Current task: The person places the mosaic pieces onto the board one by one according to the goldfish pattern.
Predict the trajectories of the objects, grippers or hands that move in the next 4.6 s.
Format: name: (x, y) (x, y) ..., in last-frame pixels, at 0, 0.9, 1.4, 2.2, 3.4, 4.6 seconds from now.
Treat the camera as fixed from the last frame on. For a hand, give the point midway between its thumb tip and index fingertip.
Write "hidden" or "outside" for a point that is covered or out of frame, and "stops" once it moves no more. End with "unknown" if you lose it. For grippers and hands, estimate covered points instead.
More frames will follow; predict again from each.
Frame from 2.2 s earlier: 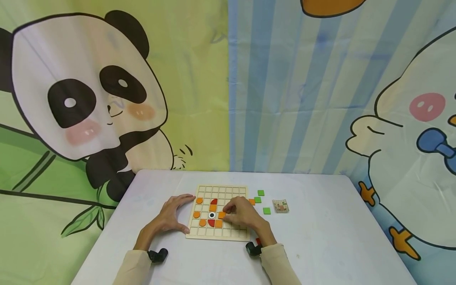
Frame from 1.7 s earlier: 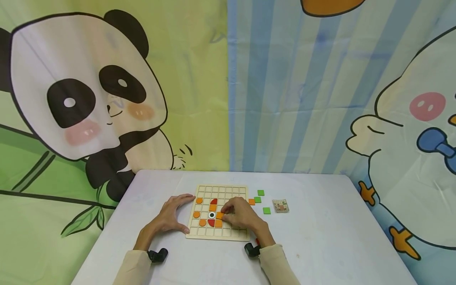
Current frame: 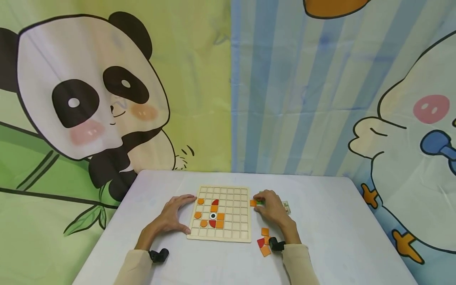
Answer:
orange square tile: (253, 203) (254, 206) (251, 206) (239, 210) (230, 210) (223, 209)
right hand: (253, 205) (253, 208) (250, 209) (238, 212) (228, 211) (221, 209)

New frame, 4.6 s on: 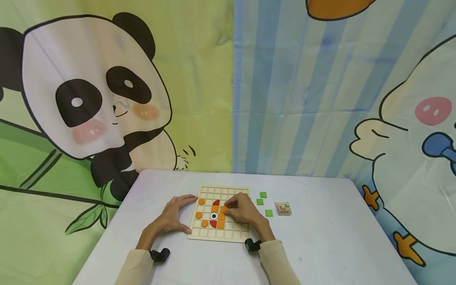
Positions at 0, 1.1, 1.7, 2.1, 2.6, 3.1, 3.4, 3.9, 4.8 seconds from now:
orange square tile: (266, 232) (266, 232) (266, 232) (266, 232) (266, 232) (265, 224) (265, 225) (259, 221) (243, 222)
right hand: (222, 210) (222, 209) (240, 207) (253, 219) (264, 231) (262, 227) (264, 228) (258, 225) (241, 225)

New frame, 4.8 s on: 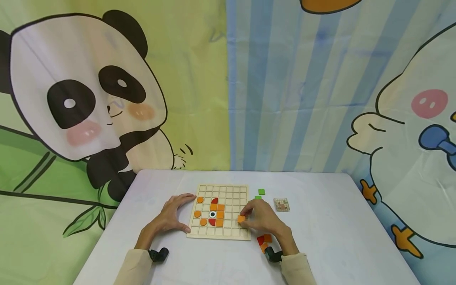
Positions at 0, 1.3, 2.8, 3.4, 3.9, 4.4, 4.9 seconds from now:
orange square tile: (242, 219) (228, 223) stops
orange square tile: (268, 238) (268, 238) (268, 238) (268, 238) (267, 236) (266, 230) (256, 224)
right hand: (239, 223) (226, 225) (249, 222) (267, 234) (267, 240) (265, 233) (256, 227)

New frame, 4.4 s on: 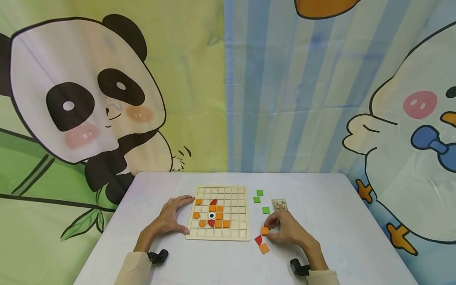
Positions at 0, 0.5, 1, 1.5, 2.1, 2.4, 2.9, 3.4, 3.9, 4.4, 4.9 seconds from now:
orange square tile: (265, 230) (255, 224) (244, 220) (237, 216) (230, 215) stops
right hand: (264, 233) (255, 227) (244, 222) (237, 217) (229, 216) (227, 217) (226, 217) (232, 212) (249, 224) (264, 248) (264, 250)

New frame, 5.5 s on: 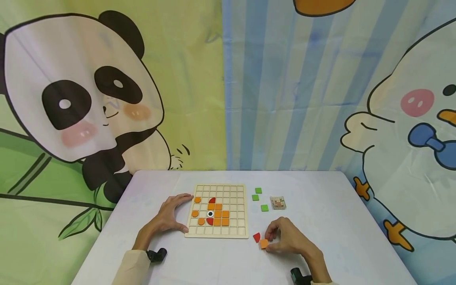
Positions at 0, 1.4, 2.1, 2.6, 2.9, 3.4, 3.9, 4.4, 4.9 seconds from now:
orange square tile: (264, 244) (232, 206) (227, 207) stops
red quarter-circle tile: (256, 237) (256, 237) (256, 237) (256, 237) (256, 237) (256, 235) (255, 236) (252, 228) (239, 222)
right hand: (265, 246) (232, 208) (227, 207) (232, 206) (248, 226) (254, 238) (254, 239) (251, 231) (237, 224)

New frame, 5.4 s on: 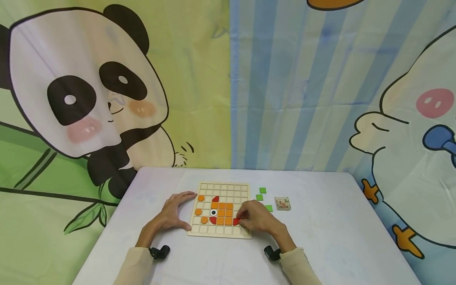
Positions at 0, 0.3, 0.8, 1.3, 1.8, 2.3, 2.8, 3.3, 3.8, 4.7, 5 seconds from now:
green square tile: (269, 207) (269, 207) (269, 207) (269, 207) (269, 207) (269, 208) (267, 211) (249, 200) (245, 199) stops
right hand: (237, 222) (236, 222) (237, 223) (236, 221) (263, 211) (268, 211) (266, 212) (249, 203) (243, 201) (258, 198) (258, 200)

